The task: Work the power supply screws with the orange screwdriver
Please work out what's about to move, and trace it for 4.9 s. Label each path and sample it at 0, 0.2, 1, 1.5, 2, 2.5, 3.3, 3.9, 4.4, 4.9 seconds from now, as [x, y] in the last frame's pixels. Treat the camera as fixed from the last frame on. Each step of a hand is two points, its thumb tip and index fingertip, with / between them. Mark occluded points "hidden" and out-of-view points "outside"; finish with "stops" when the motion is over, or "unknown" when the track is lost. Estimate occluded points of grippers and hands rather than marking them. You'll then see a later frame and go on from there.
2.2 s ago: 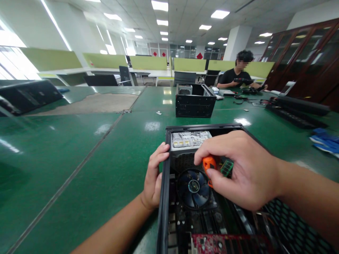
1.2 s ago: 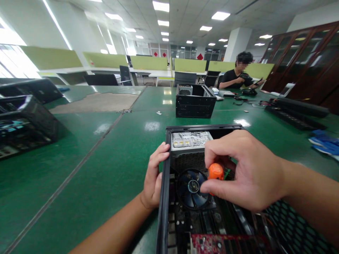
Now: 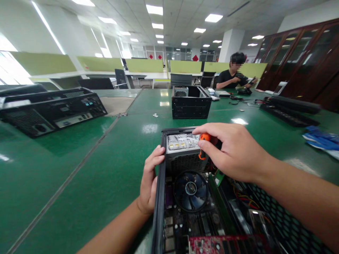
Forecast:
orange and black screwdriver: [203, 148] [202, 149] [205, 139] [203, 143] [199, 145] [199, 145] [180, 155] [178, 157] [177, 156] [176, 177]
left hand: [160, 175]/[162, 159] [160, 175]/[162, 159] [159, 176]/[156, 162] [158, 176]/[155, 162] [165, 179]/[154, 163] [159, 176]/[158, 162] stops
right hand: [199, 140]/[188, 139] [199, 141]/[188, 140] [204, 134]/[193, 133] [201, 137]/[191, 138] [195, 144]/[191, 145] [200, 141]/[185, 136] [185, 147]/[167, 144] [179, 153]/[162, 149] [180, 153]/[161, 147] [178, 170]/[155, 178]

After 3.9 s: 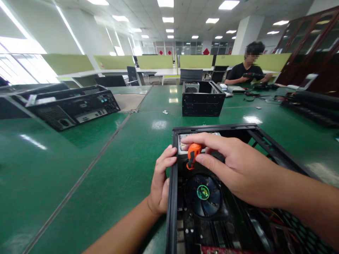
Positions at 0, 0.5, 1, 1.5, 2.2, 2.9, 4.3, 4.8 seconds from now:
orange and black screwdriver: [192, 158] [192, 158] [192, 182] [191, 186] [197, 192] [225, 184] [232, 189] [221, 173]
right hand: [194, 154]/[175, 149] [196, 155]/[174, 147] [194, 174]/[169, 182] [193, 178]/[175, 196] [198, 191]/[183, 196] [229, 185]/[214, 189] [224, 200]/[238, 195] [216, 164]/[209, 170]

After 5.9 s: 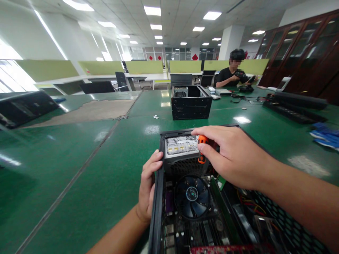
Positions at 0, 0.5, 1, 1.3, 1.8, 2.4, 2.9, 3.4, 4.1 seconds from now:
orange and black screwdriver: [202, 150] [201, 149] [199, 151] [183, 157] [181, 159] [179, 161] [173, 184] [174, 191] [185, 192]
left hand: [159, 180]/[158, 166] [158, 182]/[160, 166] [162, 184]/[160, 166] stops
right hand: [198, 142]/[187, 138] [200, 143]/[187, 138] [198, 146]/[191, 141] [189, 154]/[183, 148] [186, 157]/[178, 152] [180, 161]/[176, 155] [180, 172]/[160, 175] [180, 184]/[161, 192] [195, 188]/[177, 193]

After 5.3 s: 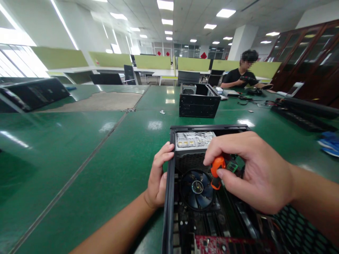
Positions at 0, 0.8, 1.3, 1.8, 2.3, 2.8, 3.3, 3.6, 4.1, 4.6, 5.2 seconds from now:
orange and black screwdriver: [217, 175] [216, 161] [215, 144] [211, 149] [213, 146] [212, 144] [210, 144] [210, 145] [199, 142] [192, 151] [192, 151]
right hand: [220, 173]/[211, 175] [206, 156]/[196, 151] [210, 136]/[199, 131] [204, 144]/[193, 138] [207, 138]/[195, 133] [210, 136]/[196, 126] [212, 140]/[201, 137] [209, 142]/[204, 141] [206, 141]/[195, 132] [198, 148]/[183, 143] [197, 149]/[182, 143]

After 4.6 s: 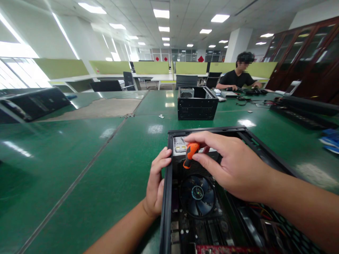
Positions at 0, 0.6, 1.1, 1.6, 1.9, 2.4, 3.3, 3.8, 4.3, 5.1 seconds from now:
orange and black screwdriver: [190, 156] [191, 156] [187, 166] [189, 157] [190, 156] [189, 157] [188, 160] [189, 180] [187, 181] [197, 184]
right hand: [196, 153]/[180, 148] [195, 154]/[180, 148] [187, 164]/[182, 163] [196, 150]/[177, 146] [196, 150]/[177, 146] [196, 150]/[178, 144] [190, 156]/[180, 154] [190, 168]/[169, 169] [185, 173]/[174, 182] [199, 175]/[184, 183]

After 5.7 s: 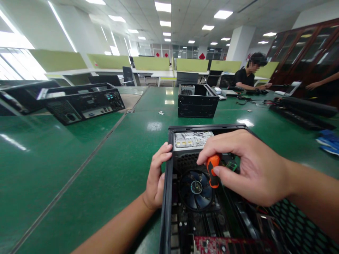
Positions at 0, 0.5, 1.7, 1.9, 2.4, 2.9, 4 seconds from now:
orange and black screwdriver: [213, 173] [219, 175] [220, 173] [220, 173] [217, 173] [210, 166] [217, 141]
left hand: [169, 174]/[168, 156] [170, 174]/[169, 156] [169, 174]/[169, 156] [169, 174]/[169, 156] [170, 175]/[168, 156] [165, 177]/[168, 158] [164, 175]/[162, 162]
right hand: [214, 170]/[202, 175] [219, 175]/[214, 178] [221, 173]/[213, 176] [225, 177]/[217, 181] [212, 182]/[203, 177] [196, 170]/[204, 173] [213, 140]/[209, 137]

